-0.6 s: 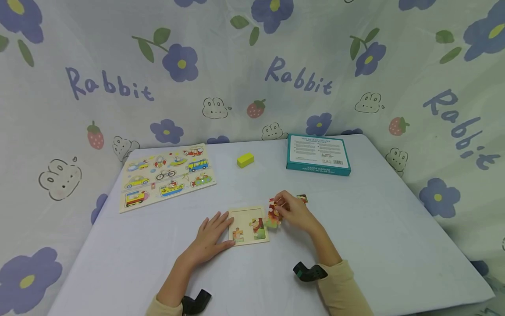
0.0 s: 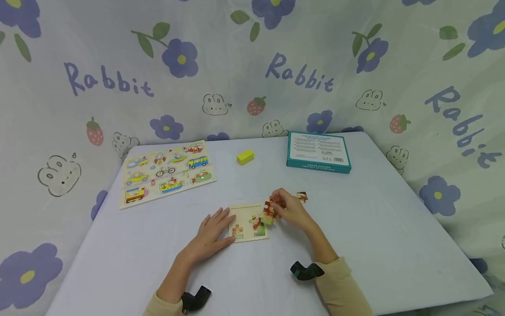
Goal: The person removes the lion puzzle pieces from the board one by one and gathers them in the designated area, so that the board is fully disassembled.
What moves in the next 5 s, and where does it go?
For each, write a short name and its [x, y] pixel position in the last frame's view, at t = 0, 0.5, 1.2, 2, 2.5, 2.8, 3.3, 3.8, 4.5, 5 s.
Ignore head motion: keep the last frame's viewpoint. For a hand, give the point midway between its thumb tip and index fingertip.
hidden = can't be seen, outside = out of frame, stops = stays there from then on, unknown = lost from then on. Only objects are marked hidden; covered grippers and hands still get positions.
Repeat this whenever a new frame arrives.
red-brown lion mane puzzle piece: [270, 207] [254, 217] [249, 220] [268, 208] [285, 207] [289, 210] stops
orange and green edge puzzle piece: [267, 219] [252, 229] [249, 233] stops
left hand: [229, 230] [238, 235] stops
right hand: [266, 204] [249, 213] [244, 216] [265, 205] [282, 205] [287, 206] [287, 206] [286, 208] [256, 220] [252, 225]

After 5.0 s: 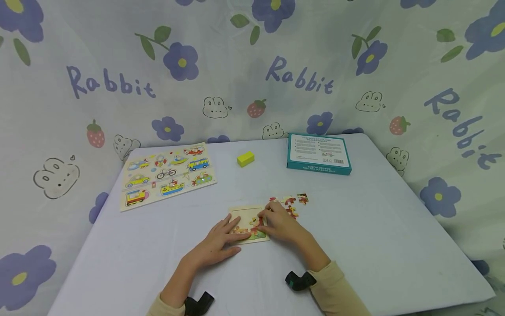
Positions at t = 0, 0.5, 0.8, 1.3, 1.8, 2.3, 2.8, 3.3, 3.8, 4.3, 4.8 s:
cream and brown edge puzzle piece: [257, 221] [257, 221] [258, 220] [270, 212] [285, 208] [299, 210] [305, 210] stops
right hand: [253, 227] [254, 226] [255, 223] [268, 213] [284, 208] [298, 210] [305, 209] [306, 210] [293, 207] [270, 214] [249, 225]

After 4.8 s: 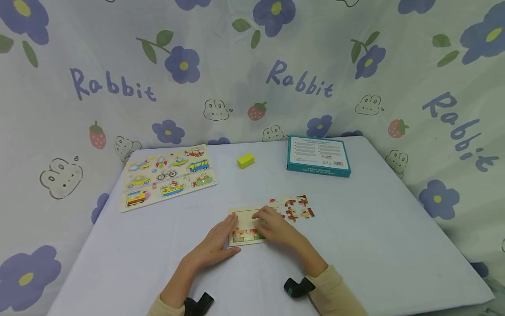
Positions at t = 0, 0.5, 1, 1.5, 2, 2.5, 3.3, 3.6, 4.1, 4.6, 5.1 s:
orange and green corner puzzle piece: [238, 235] [238, 235] [236, 235] [238, 232] [239, 233] [241, 234] [272, 230] [278, 231] [280, 232] stops
right hand: [248, 226] [237, 237] [232, 235] [231, 234] [231, 234] [237, 231] [267, 228] [272, 228] [274, 230] [274, 228] [258, 230]

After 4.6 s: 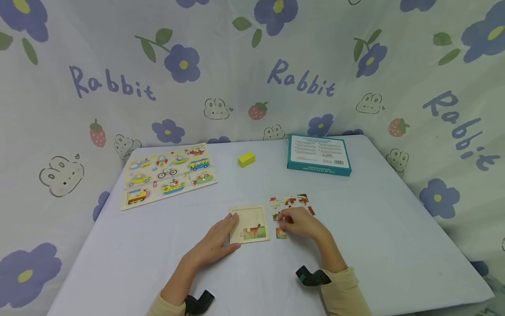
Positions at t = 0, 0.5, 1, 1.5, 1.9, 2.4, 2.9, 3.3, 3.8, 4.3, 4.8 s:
orange and green edge puzzle piece: [249, 233] [249, 233] [249, 233] [247, 235] [247, 234] [248, 235] [248, 234] [255, 231] [264, 229] [281, 226] [294, 228]
right hand: [275, 226] [259, 229] [248, 235] [241, 238] [240, 238] [240, 239] [242, 236] [250, 228] [263, 225] [278, 224] [291, 226]

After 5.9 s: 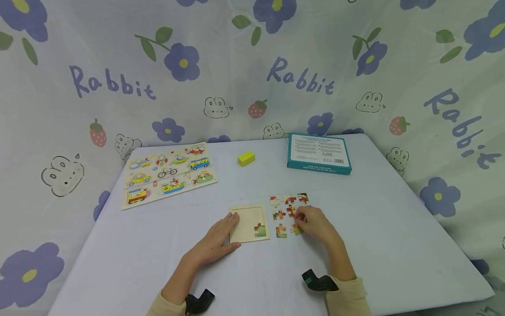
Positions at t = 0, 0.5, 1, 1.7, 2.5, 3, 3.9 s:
green and brown corner puzzle piece: [260, 231] [260, 231] [260, 231] [260, 232] [265, 231] [283, 223] hidden
right hand: [291, 224] [267, 230] [254, 231] [254, 234] [261, 229] [279, 220] unknown

